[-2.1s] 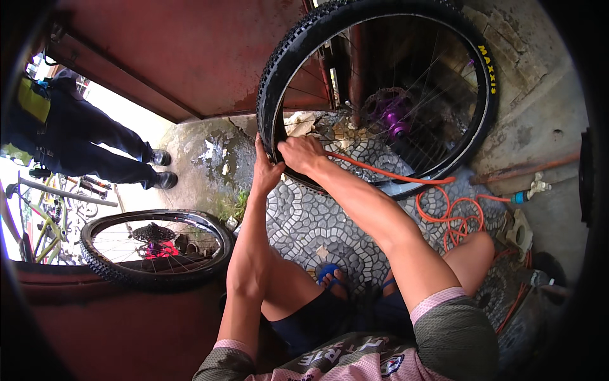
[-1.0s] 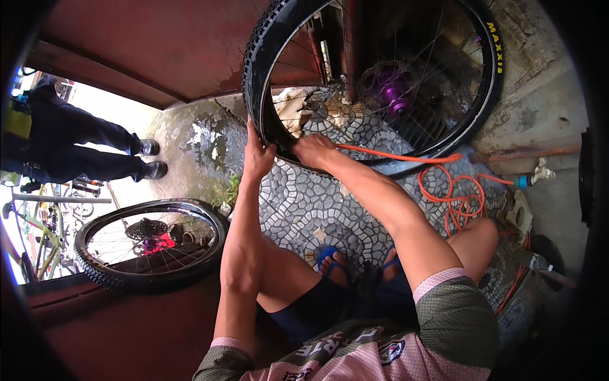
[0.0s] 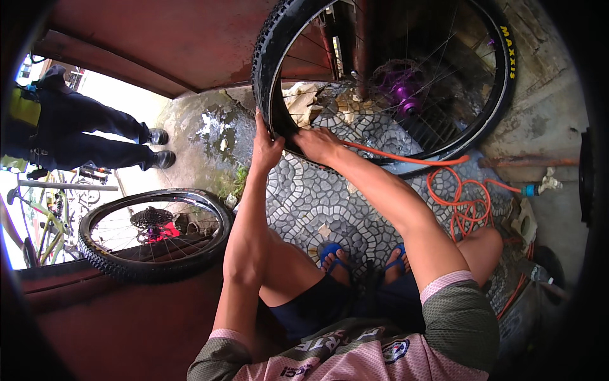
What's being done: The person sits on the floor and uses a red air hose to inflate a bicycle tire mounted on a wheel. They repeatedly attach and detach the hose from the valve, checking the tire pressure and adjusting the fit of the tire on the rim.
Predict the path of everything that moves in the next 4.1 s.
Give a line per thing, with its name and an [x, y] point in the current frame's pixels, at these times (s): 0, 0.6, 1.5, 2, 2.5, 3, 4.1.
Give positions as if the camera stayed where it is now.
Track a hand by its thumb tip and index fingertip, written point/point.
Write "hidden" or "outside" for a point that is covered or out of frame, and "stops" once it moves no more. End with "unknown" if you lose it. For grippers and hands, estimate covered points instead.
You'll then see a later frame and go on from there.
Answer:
right hand: [301, 143]/[298, 143] [325, 162]/[324, 160] [359, 174]/[356, 169] [360, 176]/[359, 167] [364, 177]/[360, 165] [357, 171]/[356, 165] [409, 174]/[406, 170]

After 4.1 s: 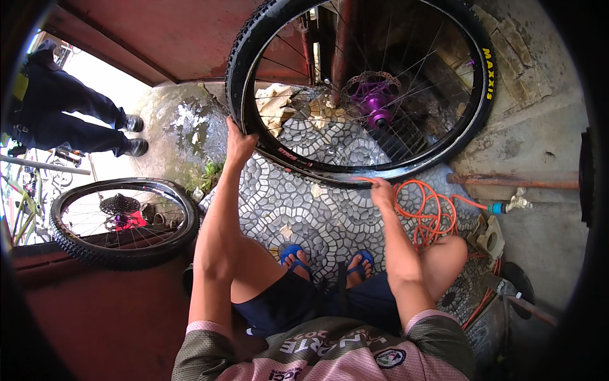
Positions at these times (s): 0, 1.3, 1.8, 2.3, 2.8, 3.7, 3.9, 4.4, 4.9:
Maxxis bicycle wheel with purple hub: [365, 88] [364, 93] [369, 93] [369, 91] [363, 86] [392, 102] [384, 99] [372, 84] [370, 78]
orange hose: [426, 213] [413, 221] [420, 221] [432, 219] [433, 219] [439, 219] [424, 218] [438, 217] [437, 219]
left hand: [255, 132]/[238, 117] [252, 139]/[226, 118] [253, 138]/[229, 116] [264, 108]/[230, 82] [409, 19]/[393, 25] [413, 45]/[412, 61] [408, 43]/[407, 58] [356, 14]/[361, 22] [351, 3]/[355, 14]
right hand: [374, 182]/[372, 179] [331, 176]/[330, 175] [355, 185]/[355, 180] [380, 187]/[380, 184] [370, 192]/[368, 184] [419, 180]/[419, 177] [436, 175]/[436, 168] [424, 167]/[426, 160] [423, 166]/[428, 157]

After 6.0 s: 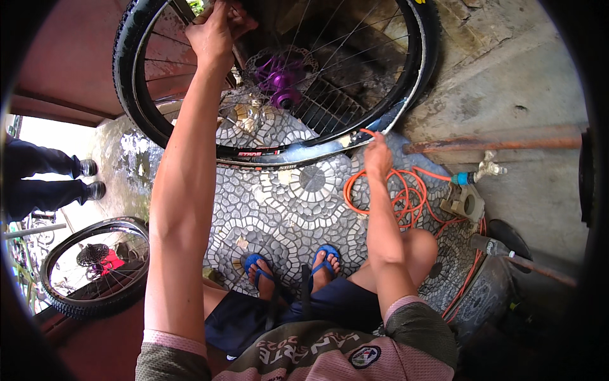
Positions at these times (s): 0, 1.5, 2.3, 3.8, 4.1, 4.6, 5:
Maxxis bicycle wheel with purple hub: [278, 69] [280, 70] [275, 69] [314, 74] [296, 73] [298, 69] [307, 69]
left hand: outside/[237, 5] outside/[241, 0] outside [284, 3]/[294, 8] [256, 5]/[268, 11] [244, 2]/[257, 9] outside
right hand: [365, 142]/[368, 134] [364, 143]/[368, 135] [353, 146]/[351, 140] [326, 151]/[323, 146] [357, 142]/[355, 136] [319, 150]/[320, 147] [293, 156]/[292, 151]

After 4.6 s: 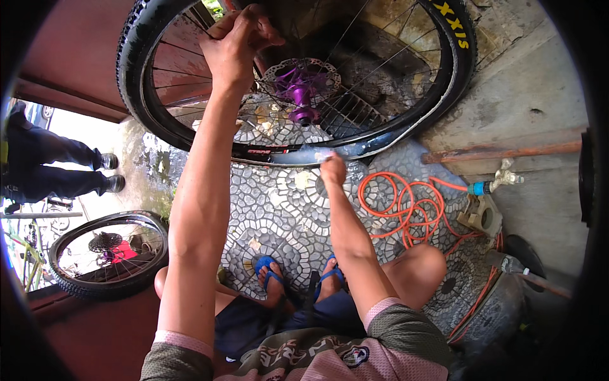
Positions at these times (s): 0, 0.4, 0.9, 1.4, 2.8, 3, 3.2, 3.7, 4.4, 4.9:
Maxxis bicycle wheel with purple hub: [298, 74] [304, 73] [295, 77] [302, 75] [302, 84] [299, 87] [300, 89] [298, 96] [291, 100] [291, 100]
orange hose: [406, 205] [403, 205] [400, 203] [404, 203] [406, 203] [418, 200] [405, 200] [419, 194] stops
left hand: [242, 13]/[255, 20] outside/[300, 1] outside/[307, 9] outside/[315, 7] outside/[310, 12] outside/[310, 17] [316, 3]/[319, 21] [316, 8]/[319, 27] stops
right hand: [330, 158]/[331, 154] [305, 163]/[304, 158] [305, 166]/[303, 161] [311, 165]/[311, 158] [320, 174]/[318, 170] [356, 163]/[355, 164] [321, 174]/[318, 173] [342, 161]/[343, 161] [348, 155]/[352, 155] [350, 154]/[354, 155]

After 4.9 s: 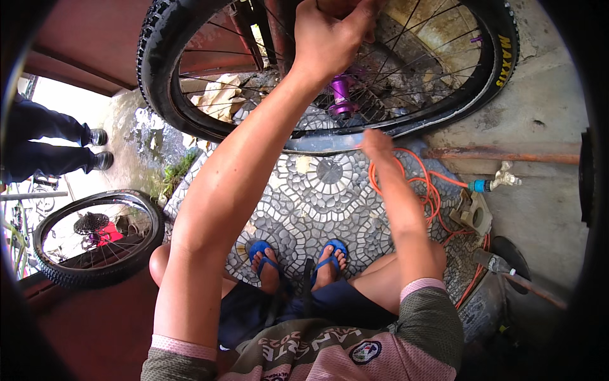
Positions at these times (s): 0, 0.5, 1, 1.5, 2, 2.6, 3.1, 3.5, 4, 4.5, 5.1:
orange hose: [421, 186] [414, 190] [415, 190] [409, 189] [409, 194] [415, 191] [409, 192] [410, 194] [412, 192] [414, 190] [406, 191]
left hand: outside/[374, 17] [382, 8]/[378, 19] [378, 3]/[375, 15] [382, 1]/[379, 12] outside/[374, 12] outside/[373, 8] outside/[370, 5] outside/[369, 9] stops
right hand: [357, 143]/[361, 144] [344, 148]/[347, 148] [348, 148]/[352, 149] [340, 152]/[341, 154] [332, 153]/[334, 154] [354, 147]/[357, 150] [339, 153]/[341, 154] [331, 151]/[333, 153] [342, 149]/[345, 152] [345, 150]/[346, 151] [335, 148]/[336, 149]

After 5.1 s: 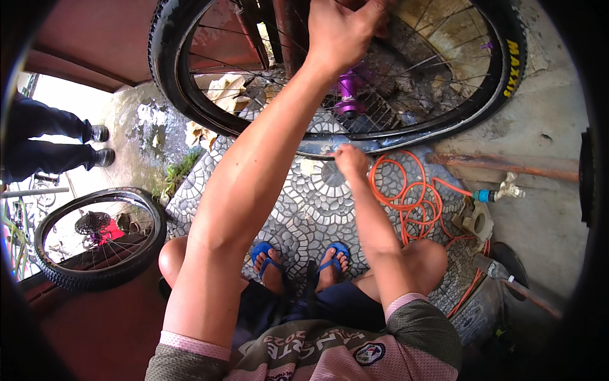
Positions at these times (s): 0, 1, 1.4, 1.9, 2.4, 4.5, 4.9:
Maxxis bicycle wheel with purple hub: [344, 76] [345, 60] [333, 60] [336, 64] [333, 65] [335, 63] [330, 62]
orange hose: [409, 194] [426, 190] [419, 190] [420, 191] [418, 190] [387, 203] [382, 200]
left hand: outside/[383, 11] [337, 166]/[341, 159] [285, 164]/[280, 158] [332, 170]/[317, 165] [331, 176]/[302, 151] [216, 134]/[209, 116] [215, 131]/[189, 107]
right hand: [339, 150]/[340, 151] [372, 158]/[374, 157] [364, 159]/[366, 153] [363, 161]/[367, 157] [361, 158]/[364, 154] [225, 129]/[228, 127] [214, 117]/[222, 119]

